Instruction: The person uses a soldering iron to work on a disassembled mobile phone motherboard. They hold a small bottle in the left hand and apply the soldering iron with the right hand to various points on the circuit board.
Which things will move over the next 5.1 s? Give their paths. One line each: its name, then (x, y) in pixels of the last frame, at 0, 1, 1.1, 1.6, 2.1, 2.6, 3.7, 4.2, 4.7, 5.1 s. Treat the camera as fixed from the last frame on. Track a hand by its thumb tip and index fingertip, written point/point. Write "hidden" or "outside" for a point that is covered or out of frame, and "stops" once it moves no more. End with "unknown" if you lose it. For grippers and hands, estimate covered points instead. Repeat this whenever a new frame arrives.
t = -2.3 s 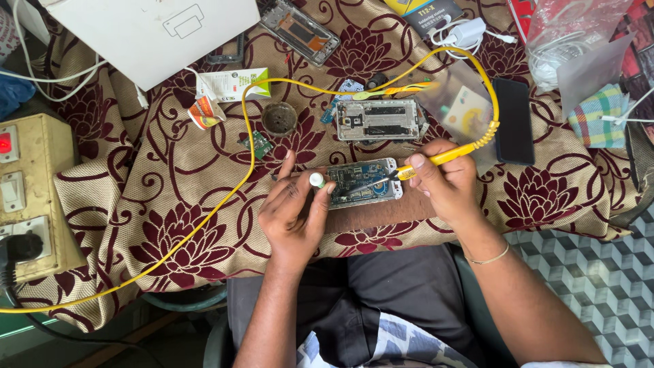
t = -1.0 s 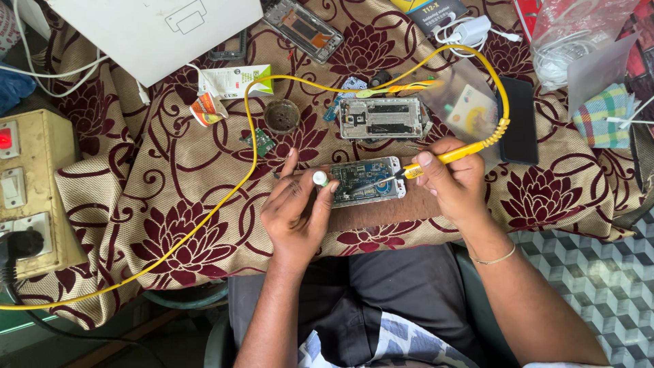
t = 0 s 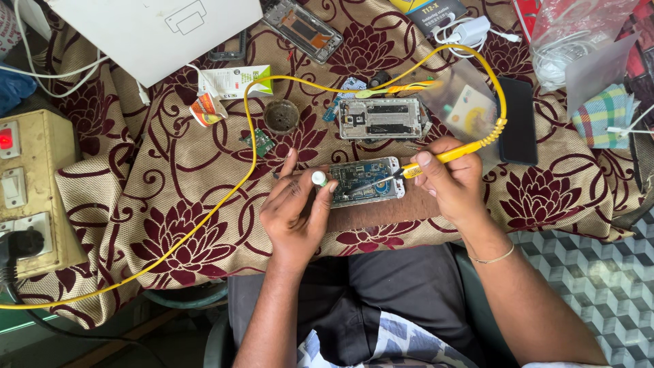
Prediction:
yellow soldering iron: (442, 157) (443, 159) (442, 160) (445, 161) (433, 181) (425, 196) (434, 184) (442, 157) stops
right hand: (423, 157)/(420, 162) (423, 157)/(423, 162) (423, 158)/(423, 163) (424, 160)/(426, 165) (411, 180)/(415, 182) (402, 192)/(407, 192) (411, 183)/(413, 183) (423, 154)/(422, 161) stops

